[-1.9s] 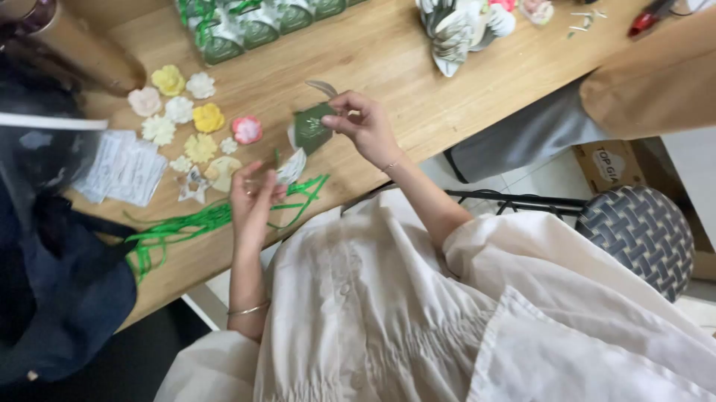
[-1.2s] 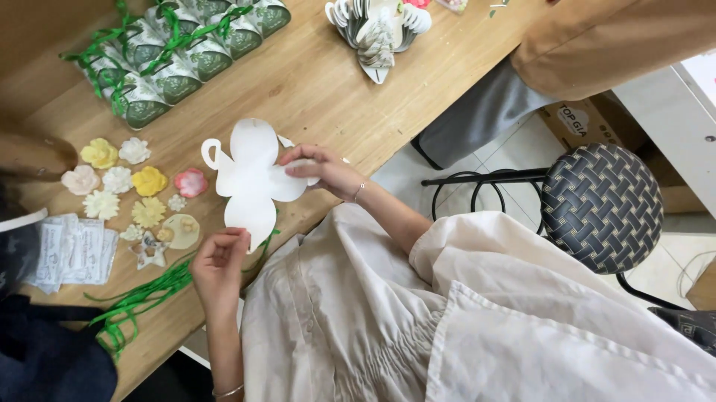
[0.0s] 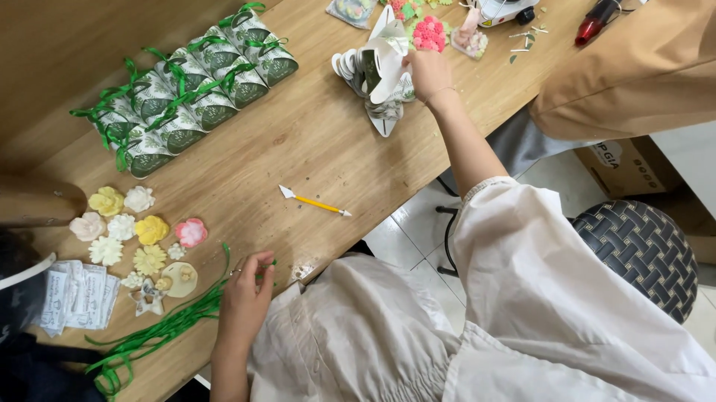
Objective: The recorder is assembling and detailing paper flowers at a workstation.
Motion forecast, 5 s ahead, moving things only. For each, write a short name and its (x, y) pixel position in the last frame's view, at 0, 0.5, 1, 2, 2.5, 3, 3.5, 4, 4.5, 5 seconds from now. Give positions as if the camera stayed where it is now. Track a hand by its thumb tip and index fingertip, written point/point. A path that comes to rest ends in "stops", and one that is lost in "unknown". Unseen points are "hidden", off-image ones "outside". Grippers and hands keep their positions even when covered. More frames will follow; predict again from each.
green and white paper box cutout: (387, 61) (371, 73) (408, 65) (472, 134) (451, 146) (334, 224) (290, 234) (274, 237) (270, 249) (269, 256)
stack of paper box cutouts: (375, 89) (375, 89) (375, 89) (383, 86) (316, 147) (231, 279) (232, 299) (250, 284) (271, 268) (259, 275)
left hand: (270, 269)/(268, 255) (268, 274)/(266, 263) (293, 252)/(290, 241) (391, 103)/(363, 58) (307, 156)/(295, 138) (220, 266)/(204, 251) (267, 276)/(257, 268) (291, 304)/(289, 298) (258, 270)/(246, 263) (265, 291)/(248, 274)
right hand: (416, 67)/(404, 65) (413, 76)/(399, 67) (406, 66)/(402, 56) (477, 123)/(454, 107) (446, 118)/(433, 99) (313, 196)/(317, 200) (273, 228)/(272, 217) (286, 210)/(265, 199) (288, 213)/(249, 192) (272, 227)/(267, 227)

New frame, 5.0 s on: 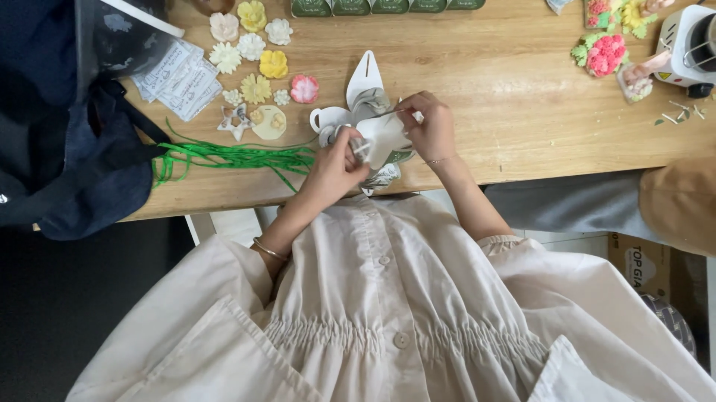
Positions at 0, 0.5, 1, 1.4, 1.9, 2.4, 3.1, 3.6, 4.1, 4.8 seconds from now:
green and white paper box cutout: (383, 136) (367, 141) (397, 123) (449, 108) (394, 134) (386, 126) (392, 136) (419, 113) (391, 120) (383, 130)
stack of paper box cutouts: (367, 145) (373, 141) (371, 137) (374, 131) (377, 125) (378, 137) (380, 143) (375, 128) stops
left hand: (361, 162)/(358, 138) (385, 200)/(386, 163) (351, 168)/(345, 126) (361, 143)/(357, 111) (340, 150)/(346, 132) (339, 133)/(341, 116) (357, 131)/(365, 127) (387, 173)/(385, 141) (381, 167)/(369, 129) (359, 138)/(328, 124)
right hand: (400, 114)/(398, 111) (369, 132)/(363, 127) (480, 86)/(486, 76) (406, 114)/(397, 104) (347, 154)/(341, 146) (348, 149)/(347, 142) (385, 124)/(388, 118) (390, 139)/(386, 136) (365, 159)/(349, 135) (360, 174)/(360, 139)

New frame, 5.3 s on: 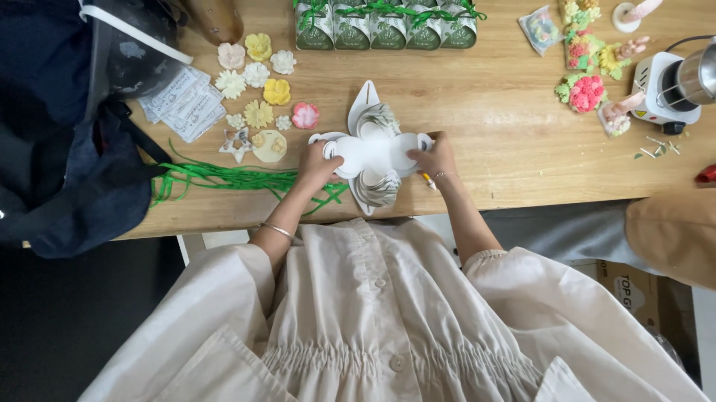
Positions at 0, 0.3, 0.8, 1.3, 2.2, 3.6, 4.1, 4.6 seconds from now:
stack of paper box cutouts: (375, 153) (376, 134) (381, 119) (337, 107) (363, 138) (361, 151) (360, 158) (371, 137)
green and white paper box cutout: hidden (377, 156) (377, 156) (377, 156) (418, 94) (371, 140) (371, 136) (372, 133)
left hand: (342, 158)/(338, 149) (344, 138)/(339, 129) (346, 129)/(332, 119) (296, 130)/(289, 105) (338, 151)/(332, 135) (348, 146)/(350, 129) (344, 150)/(352, 142) (357, 150)/(342, 127)
right hand: (405, 154)/(425, 136) (417, 138)/(441, 120) (411, 125)/(428, 106) (420, 99)/(437, 93) (455, 98)/(473, 77) (393, 135)/(395, 116) (401, 118)/(409, 102) (386, 124)/(407, 87)

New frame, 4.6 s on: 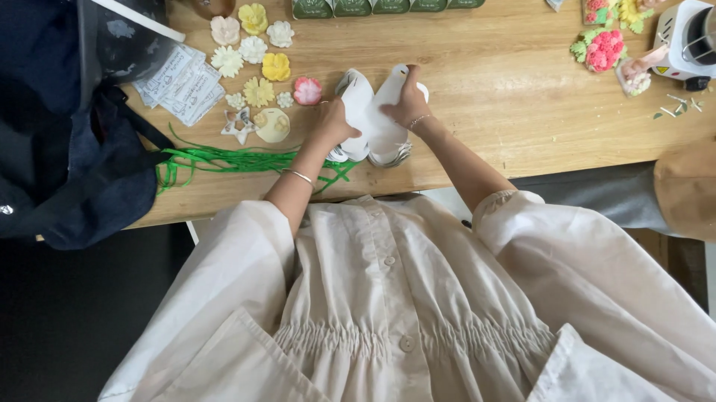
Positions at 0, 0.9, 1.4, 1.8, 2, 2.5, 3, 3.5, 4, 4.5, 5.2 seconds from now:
stack of paper box cutouts: (374, 121) (371, 120) (374, 120) (374, 120) (374, 120) (375, 118) (372, 109) (373, 100) stops
green and white paper box cutout: (375, 117) (372, 118) (375, 117) (375, 117) (375, 118) (376, 117) (372, 108) stops
left hand: (360, 135)/(344, 112) (356, 118)/(314, 94) (366, 158)/(356, 127) (357, 159)/(347, 134) (344, 165)/(345, 149) (347, 145)/(339, 132) (341, 127)/(332, 125) (355, 111)/(326, 98) (332, 84)/(332, 94) (334, 101)/(331, 95) (353, 99)/(344, 105)
right hand: (389, 106)/(410, 65) (415, 92)/(434, 55) (416, 92)/(412, 86) (418, 88)/(418, 80) (419, 85)/(420, 79) (407, 85)/(421, 75) (405, 96)/(418, 83) (407, 86)/(422, 88) (419, 78)/(416, 85) (416, 83)/(418, 82) (404, 89)/(418, 84)

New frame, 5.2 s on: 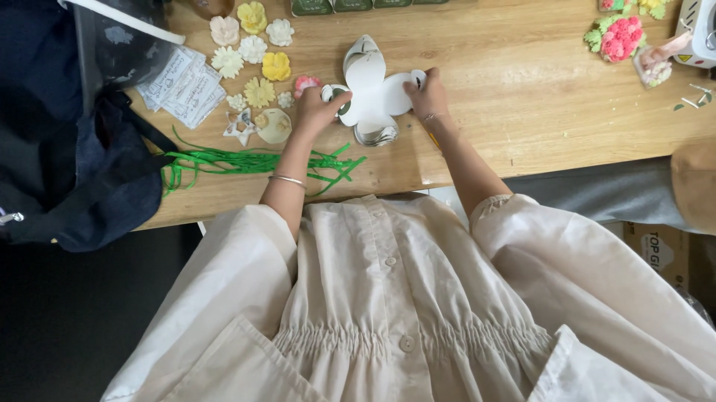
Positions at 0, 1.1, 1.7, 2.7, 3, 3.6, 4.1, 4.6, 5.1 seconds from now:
stack of paper box cutouts: (370, 97) (368, 95) (374, 101) (391, 104) (454, 71) (504, 68) (497, 64) stops
green and white paper box cutout: (370, 97) (368, 95) (373, 101) (391, 104) (455, 70) (510, 65) (503, 64) stops
folded green and white gift box: hidden hidden outside outside outside outside outside outside (359, 132)
green ribbon: hidden hidden hidden hidden hidden outside outside outside (358, 122)
left hand: (351, 94)/(343, 100) (362, 110)/(346, 100) (355, 100)/(347, 72) (367, 99)/(358, 77) (377, 100)/(360, 71) (337, 117)/(341, 108) (335, 126)/(338, 121) (333, 131)/(337, 126) (365, 152)/(351, 102)
right hand: (404, 81)/(420, 76) (386, 97)/(402, 84) (403, 115)/(411, 61) (429, 105)/(447, 65) (494, 66)/(507, 37) (549, 66)/(580, 58) outside outside (379, 135)/(364, 126)

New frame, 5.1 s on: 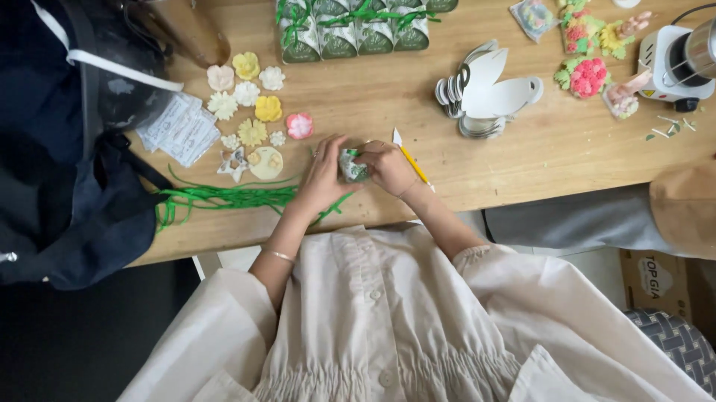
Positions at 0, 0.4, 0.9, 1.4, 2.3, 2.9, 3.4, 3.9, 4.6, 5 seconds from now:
green ribbon: (352, 153) (359, 160) (356, 166) (351, 162) (369, 150) (372, 143) (393, 145) (405, 146) (263, 203) (251, 202)
left hand: (360, 181)/(344, 136) (357, 186)/(348, 150) (357, 182)/(347, 153) (356, 187)/(347, 153) (362, 192)/(349, 158) (360, 192)/(349, 160) (365, 192)/(347, 155) (366, 173)/(337, 127) (203, 220)/(203, 228) (188, 196)/(181, 198)
right hand: (372, 165)/(358, 157) (375, 162)/(386, 145) (360, 166)/(375, 147) (364, 163)/(375, 145) (363, 165)/(372, 158) (360, 160)/(367, 154) (397, 149)/(409, 146) (410, 133)/(412, 135) (337, 182)/(333, 176) (308, 210)/(308, 205)

